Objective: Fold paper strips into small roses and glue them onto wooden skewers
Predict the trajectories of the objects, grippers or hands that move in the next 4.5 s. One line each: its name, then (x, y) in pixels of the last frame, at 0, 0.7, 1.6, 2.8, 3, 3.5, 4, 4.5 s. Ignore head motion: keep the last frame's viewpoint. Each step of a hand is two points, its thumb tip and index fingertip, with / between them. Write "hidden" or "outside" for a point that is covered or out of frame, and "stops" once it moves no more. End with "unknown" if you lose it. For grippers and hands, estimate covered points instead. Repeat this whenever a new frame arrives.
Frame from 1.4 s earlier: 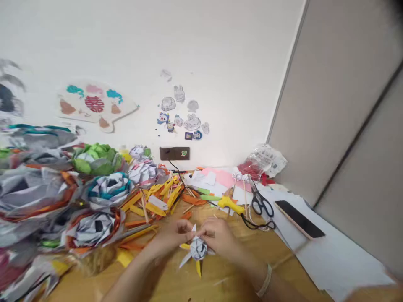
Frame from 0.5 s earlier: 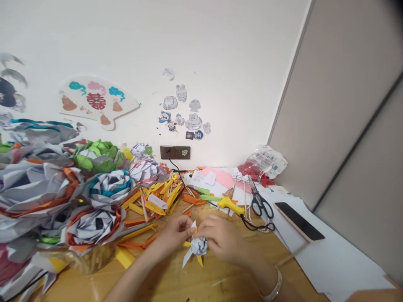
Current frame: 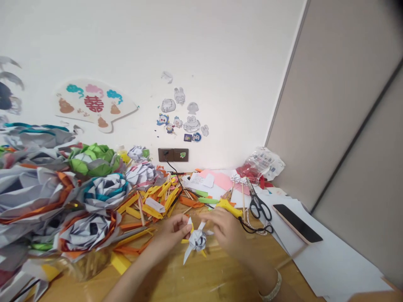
small white paper rose with yellow petals: (198, 240) (202, 231) (204, 227) (200, 252) (200, 251) (200, 250) (199, 249) (196, 253)
left hand: (196, 225)/(189, 231) (198, 230)/(201, 222) (198, 231)/(202, 221) (201, 237)/(195, 238) (201, 235)/(194, 239) (203, 234)/(198, 238) (199, 233)/(196, 241) (197, 234)/(194, 238)
right hand: (213, 224)/(199, 220) (203, 222)/(201, 222) (206, 219)/(203, 220) (194, 239)/(202, 236) (195, 238)/(202, 235) (199, 235)/(203, 232) (199, 236)/(199, 235) (199, 238)/(198, 242)

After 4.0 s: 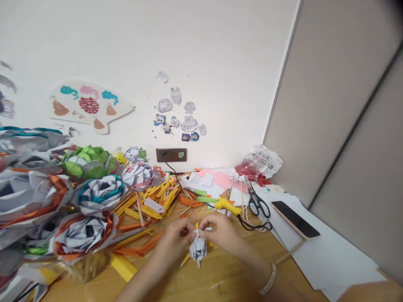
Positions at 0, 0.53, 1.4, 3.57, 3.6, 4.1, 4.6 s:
small white paper rose with yellow petals: (198, 247) (195, 251) (190, 245) (188, 222) (189, 223) (197, 231) (197, 229)
left hand: (198, 232)/(195, 239) (195, 232)/(193, 237) (193, 221)/(185, 230) (183, 213)/(180, 214) (183, 213)/(180, 214) (192, 222)/(190, 218) (192, 229)/(196, 222)
right hand: (198, 234)/(198, 233) (198, 237)/(197, 240) (190, 239)/(186, 240) (242, 236)/(225, 233) (242, 236)/(225, 233) (197, 221)/(195, 218) (199, 222)/(197, 223)

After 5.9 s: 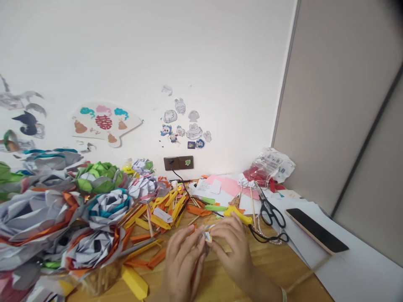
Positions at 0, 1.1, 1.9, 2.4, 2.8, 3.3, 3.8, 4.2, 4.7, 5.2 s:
small white paper rose with yellow petals: (207, 237) (206, 243) (203, 268) (208, 263) (206, 268) (206, 271) (201, 264) (199, 258) (198, 259) (192, 232)
left hand: (197, 251)/(207, 244) (199, 241)/(204, 236) (204, 246)/(198, 249) (208, 248)/(199, 250) (208, 254)/(198, 254) (208, 255)/(198, 258) (202, 243)/(198, 247) (202, 237)/(194, 245) (199, 234)/(192, 243) (186, 223)/(184, 227)
right hand: (210, 239)/(210, 241) (209, 237)/(210, 238) (203, 250)/(208, 249) (206, 248)/(208, 248) (206, 255)/(209, 250) (205, 256)/(205, 255) (203, 247)/(204, 259) (210, 252)/(198, 250) (210, 257)/(191, 257) (220, 218)/(213, 209)

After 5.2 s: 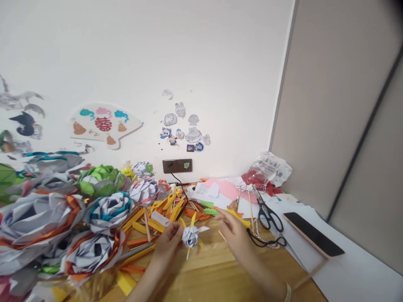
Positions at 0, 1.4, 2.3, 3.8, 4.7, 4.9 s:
small white paper rose with yellow petals: (190, 237) (207, 253) (206, 263) (203, 254) (203, 275) (204, 274)
left hand: (185, 227)/(182, 231) (203, 245)/(206, 239) (205, 246)/(198, 249) (200, 248)/(200, 254) (202, 257)/(193, 259) (202, 255)/(194, 259)
right hand: (219, 222)/(212, 213) (206, 240)/(209, 238) (202, 242)/(206, 245) (202, 248)/(205, 252) (202, 258)/(208, 254) (204, 259)/(209, 256)

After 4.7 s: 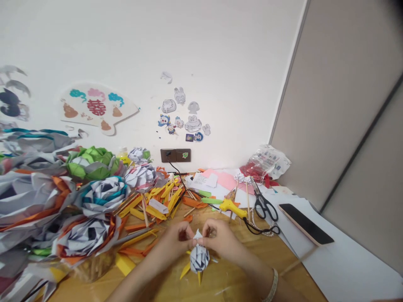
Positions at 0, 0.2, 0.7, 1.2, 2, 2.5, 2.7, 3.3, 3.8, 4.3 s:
small white paper rose with yellow petals: (200, 258) (200, 257) (199, 259) (201, 262) (196, 258) (195, 260) (193, 258) (196, 239) (197, 239) (197, 227)
left hand: (199, 242)/(190, 243) (199, 240)/(191, 243) (199, 246)/(192, 243) (203, 248)/(193, 250) (197, 234)/(191, 241) (196, 235)/(191, 240) (195, 234)/(189, 239) (192, 222)/(187, 228) (192, 221)/(188, 229) (191, 220)/(189, 221)
right hand: (199, 243)/(204, 239) (201, 243)/(205, 240) (200, 243)/(201, 245) (202, 246)/(201, 249) (194, 247)/(192, 256) (194, 255)/(188, 256) (194, 254)/(185, 254) (203, 235)/(191, 229) (207, 226)/(196, 223) (206, 215)/(206, 219)

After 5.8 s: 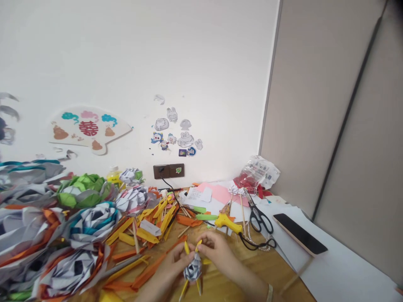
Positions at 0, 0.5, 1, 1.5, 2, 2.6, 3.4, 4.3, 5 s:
small white paper rose with yellow petals: (192, 267) (180, 249) (190, 257) (191, 258) (192, 261) (194, 262) stops
left hand: (194, 247)/(194, 250) (181, 237)/(176, 234) (191, 244)/(188, 241) (192, 246)/(189, 242) (192, 247)/(189, 243) stops

